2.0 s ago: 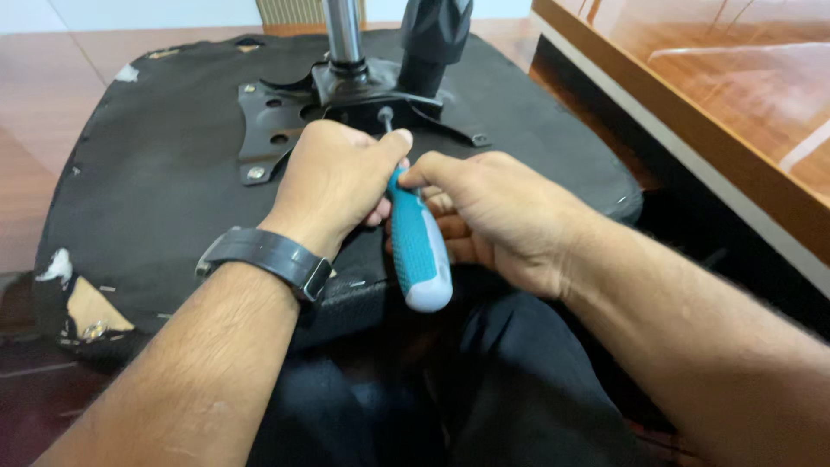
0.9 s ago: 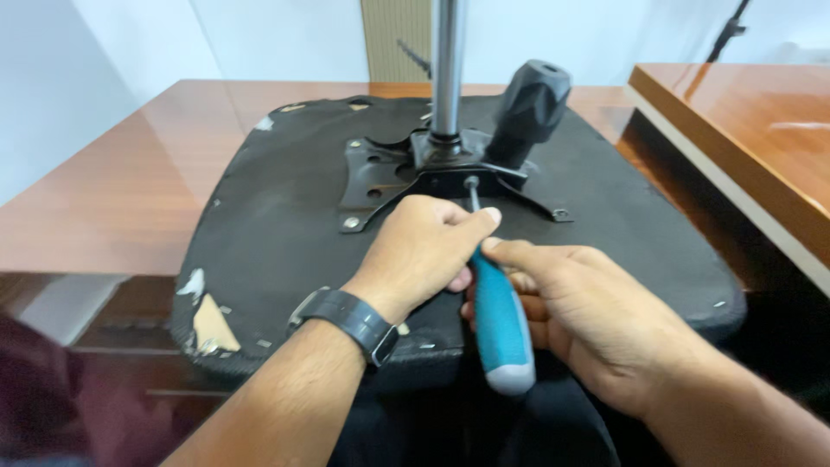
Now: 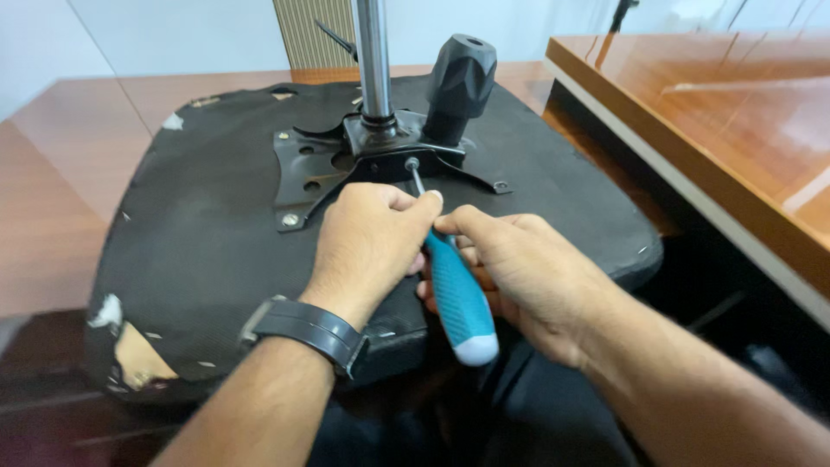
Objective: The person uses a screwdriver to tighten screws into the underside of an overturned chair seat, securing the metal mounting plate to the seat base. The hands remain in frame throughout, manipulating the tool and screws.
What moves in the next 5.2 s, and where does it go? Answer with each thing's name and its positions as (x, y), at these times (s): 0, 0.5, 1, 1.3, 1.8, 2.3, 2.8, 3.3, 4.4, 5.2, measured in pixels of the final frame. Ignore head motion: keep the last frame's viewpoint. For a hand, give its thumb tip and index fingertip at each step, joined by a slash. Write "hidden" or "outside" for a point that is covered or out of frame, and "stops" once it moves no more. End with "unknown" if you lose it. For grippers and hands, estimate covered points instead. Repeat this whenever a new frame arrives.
teal and grey screwdriver: (453, 279) (441, 281) (484, 265) (466, 267) (453, 272) (446, 281) (440, 288) (438, 273) (465, 275) (462, 262)
left hand: (436, 194)/(428, 230) (440, 193)/(438, 220) (446, 196)/(440, 228) (441, 191)/(433, 220) (446, 196)/(442, 222) (445, 198)/(433, 227) (442, 205)/(434, 231) (439, 185)/(431, 212) (449, 248)/(453, 224) (449, 224)/(463, 216)
right hand: (436, 210)/(421, 256) (434, 216)/(425, 253) (480, 225)/(432, 241) (450, 216)/(421, 244) (444, 220)/(418, 243) (441, 229)/(421, 250) (436, 236)/(421, 259) (433, 209)/(420, 240) (455, 234)/(440, 260) (445, 214)/(436, 255)

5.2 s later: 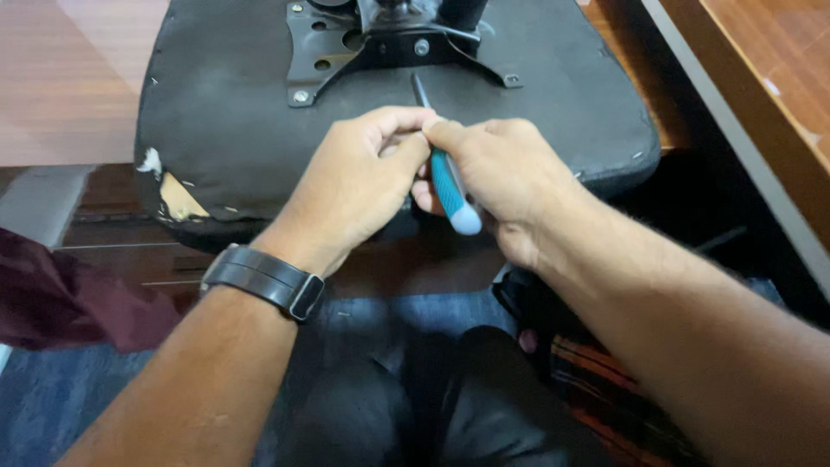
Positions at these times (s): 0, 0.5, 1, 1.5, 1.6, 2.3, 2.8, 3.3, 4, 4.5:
teal and grey screwdriver: (444, 169) (448, 180) (447, 189) (459, 191) (462, 188) (446, 179) (453, 175) (461, 170) (443, 173) (438, 172)
left hand: (434, 136)/(448, 129) (440, 153)/(456, 144) (435, 159)/(448, 146) (438, 156)/(446, 168) (450, 154)/(456, 162) (431, 115)/(431, 155) (442, 121)/(438, 152) (462, 130)/(452, 155) (444, 118)/(431, 142) (433, 124)/(421, 160)
right hand: (432, 126)/(422, 163) (430, 138)/(422, 170) (435, 148)/(420, 174) (455, 168)/(447, 179) (464, 168)/(454, 185) (438, 149)/(427, 181) (452, 143)/(434, 173) (464, 148)/(440, 170) (443, 156)/(425, 181) (436, 151)/(424, 180)

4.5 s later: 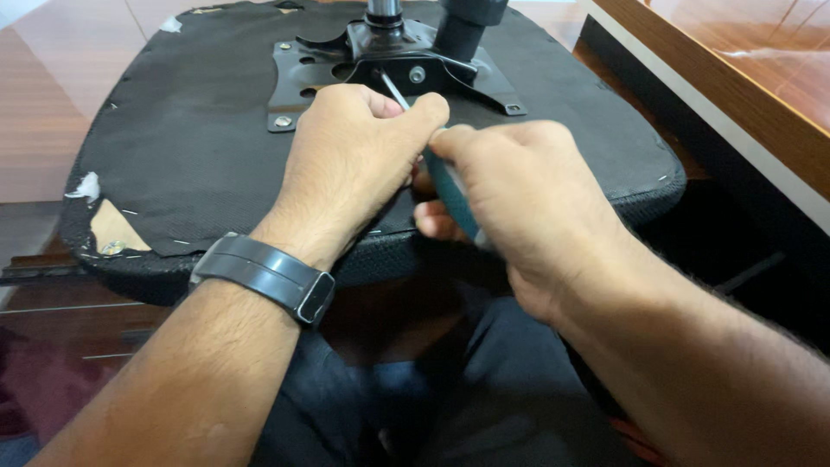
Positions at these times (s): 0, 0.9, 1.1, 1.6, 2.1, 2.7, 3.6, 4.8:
teal and grey screwdriver: (441, 173) (415, 178) (415, 172) (385, 182) (404, 178) (399, 159) (481, 58) (383, 61)
left hand: (432, 111)/(418, 162) (385, 126)/(387, 144) (386, 107)/(386, 140) (376, 105)/(377, 108) (386, 105)/(370, 105) (385, 93)/(380, 105) (380, 112)/(393, 95) (353, 198)/(369, 203)
right hand: (437, 139)/(422, 181) (391, 133)/(389, 182) (387, 149)/(396, 179) (381, 127)/(370, 175) (379, 110)/(381, 167) (398, 95)/(386, 132) (422, 77)/(431, 57) outside

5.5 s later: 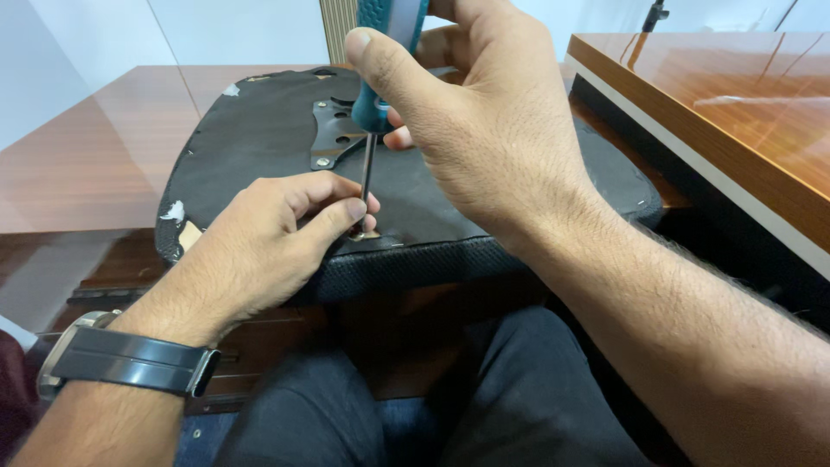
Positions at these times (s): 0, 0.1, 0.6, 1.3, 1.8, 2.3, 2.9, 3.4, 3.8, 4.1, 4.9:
teal and grey screwdriver: (375, 93) (369, 94) (370, 93) (363, 56) (380, 82) (359, 65) (349, 74) (357, 69) (344, 72) (340, 75) (341, 66)
left hand: (368, 201)/(376, 210) (363, 200)/(372, 206) (351, 191)/(366, 194) (374, 203)/(359, 203) (373, 212)/(364, 198) (369, 201)/(366, 190) (366, 203)/(364, 207) (348, 197)/(359, 192) (354, 191)/(356, 188) (345, 202)/(361, 193) (354, 197)/(362, 211)
right hand: (356, 41)/outside (364, 52)/(366, 38) (364, 51)/(369, 22) (350, 97)/(355, 69) (353, 131)/(359, 114) (334, 149)/(343, 118) (327, 163)/(343, 116) (344, 158)/(335, 151) (341, 157)/(342, 160) (342, 165)/(334, 157) (343, 157)/(343, 158)

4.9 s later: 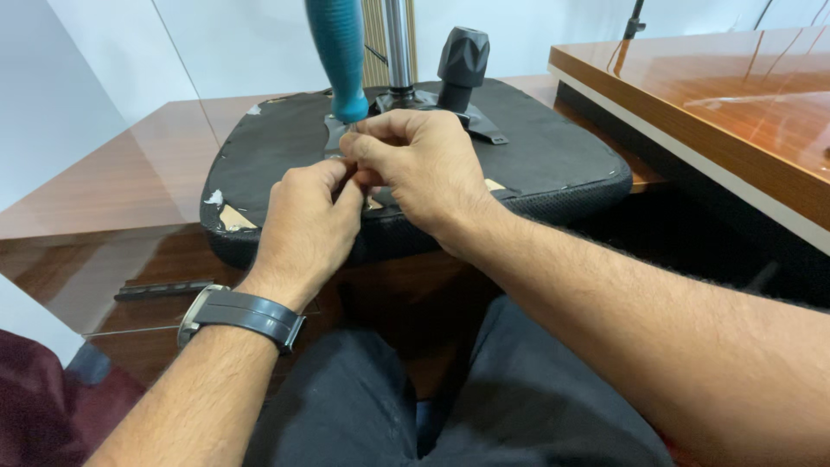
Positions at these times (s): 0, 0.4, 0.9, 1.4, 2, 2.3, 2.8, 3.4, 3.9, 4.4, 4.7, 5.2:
teal and grey screwdriver: (345, 78) (343, 78) (341, 85) (337, 82) (343, 86) (351, 83) (366, 79) (350, 84) (356, 80) (348, 76) (354, 75) (358, 76)
left hand: (359, 178)/(366, 191) (359, 179)/(366, 187) (362, 187)/(372, 200) (363, 181)/(367, 203) (357, 175)/(376, 185) (355, 171)/(373, 178) (360, 173)/(378, 172) (375, 156)/(379, 185) (374, 157)/(375, 191) (363, 152)/(366, 179) (365, 145)/(374, 170) (366, 148)/(375, 176)
right hand: (349, 142)/(349, 147) (352, 142)/(347, 142) (351, 77)/(350, 36) (322, 109)/(334, 75) (324, 119)/(335, 82) (340, 116)/(351, 71) (350, 103)/(370, 88) (344, 122)/(350, 104) (353, 121)/(347, 141) (344, 123)/(350, 145) (351, 122)/(343, 135) (348, 121)/(344, 143)

